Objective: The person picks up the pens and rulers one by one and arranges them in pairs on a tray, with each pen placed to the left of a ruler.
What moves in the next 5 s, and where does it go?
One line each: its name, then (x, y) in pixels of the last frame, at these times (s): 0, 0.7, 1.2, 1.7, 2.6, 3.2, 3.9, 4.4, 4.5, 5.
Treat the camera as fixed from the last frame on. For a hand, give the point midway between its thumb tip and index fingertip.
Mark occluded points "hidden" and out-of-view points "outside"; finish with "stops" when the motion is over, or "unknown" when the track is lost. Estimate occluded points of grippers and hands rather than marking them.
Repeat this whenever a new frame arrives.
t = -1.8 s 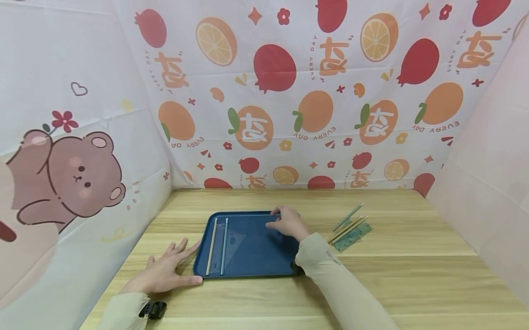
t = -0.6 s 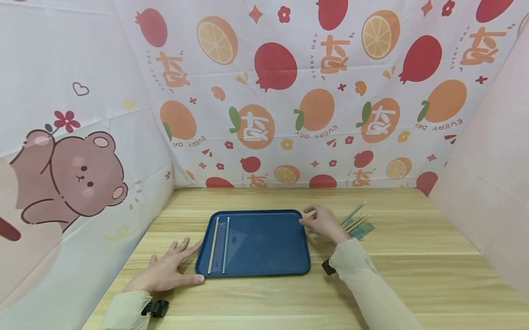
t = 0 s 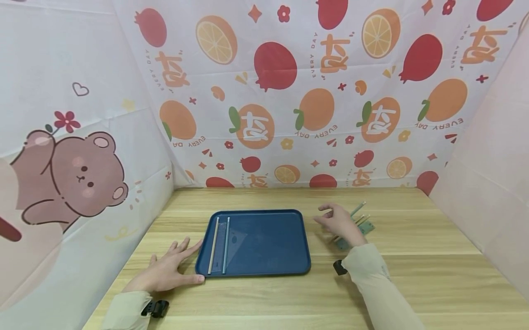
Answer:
right hand: (303, 214) (321, 214) (337, 219) (342, 224) (342, 224) stops

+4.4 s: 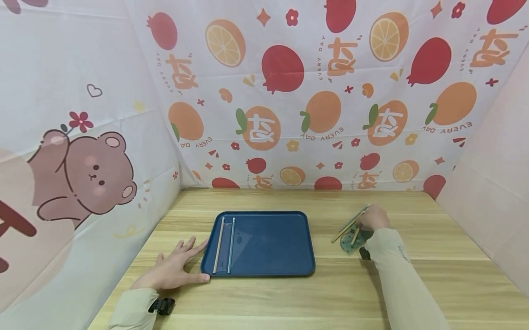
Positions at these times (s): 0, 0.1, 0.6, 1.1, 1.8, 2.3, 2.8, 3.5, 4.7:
yellow wooden pencil: (359, 228) (359, 228) (359, 229) (355, 226) (343, 227) (333, 227) (324, 229) (308, 232) (277, 237)
right hand: (349, 226) (349, 226) (349, 222) (346, 213) (331, 212) (321, 214) (311, 215) (294, 219) (261, 224)

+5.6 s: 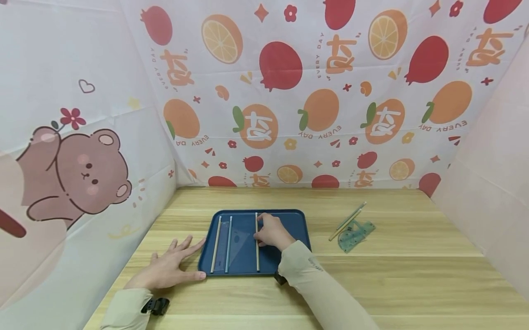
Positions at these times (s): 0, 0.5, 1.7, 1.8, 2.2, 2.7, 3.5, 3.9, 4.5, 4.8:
right hand: (241, 228) (235, 229) (235, 231) (235, 231) (235, 228) (238, 226) (254, 223) (268, 221) (294, 213) (307, 212)

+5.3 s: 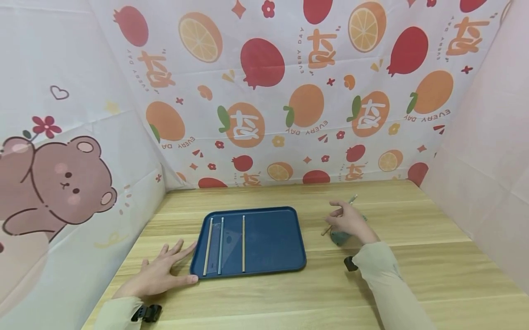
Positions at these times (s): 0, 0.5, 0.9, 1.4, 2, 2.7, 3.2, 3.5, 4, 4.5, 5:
teal straight ruler: (342, 237) (342, 237) (342, 237) (342, 237) (347, 231) stops
right hand: (315, 212) (325, 212) (334, 212) (343, 215) (348, 219) (347, 221) (345, 222) (344, 221) (343, 217) (343, 215) (346, 212)

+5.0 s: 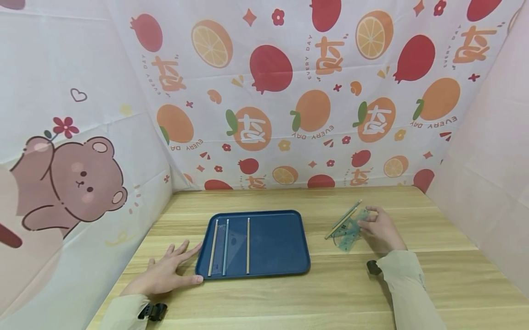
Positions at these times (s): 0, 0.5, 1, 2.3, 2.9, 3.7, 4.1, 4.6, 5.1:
teal straight ruler: (355, 230) (354, 227) (350, 228) (317, 228) (306, 229) (288, 234) (280, 237) (270, 240) (261, 242)
right hand: (351, 216) (352, 213) (343, 211) (307, 208) (295, 210) (277, 214) (268, 216) (256, 220) (247, 224)

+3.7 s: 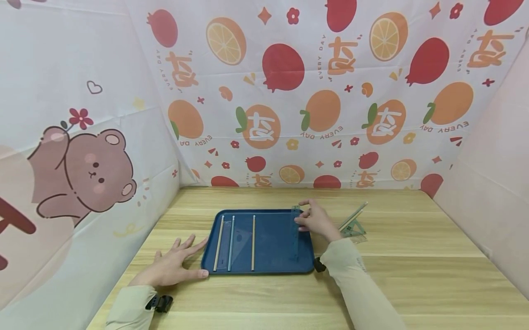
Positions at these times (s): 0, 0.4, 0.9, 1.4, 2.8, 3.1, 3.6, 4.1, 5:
teal straight ruler: (294, 233) (286, 236) (275, 238) (266, 240) (260, 245) stops
right hand: (284, 212) (275, 215) (262, 218) (253, 222) (248, 229) (250, 228) (265, 221) (287, 216) (313, 212)

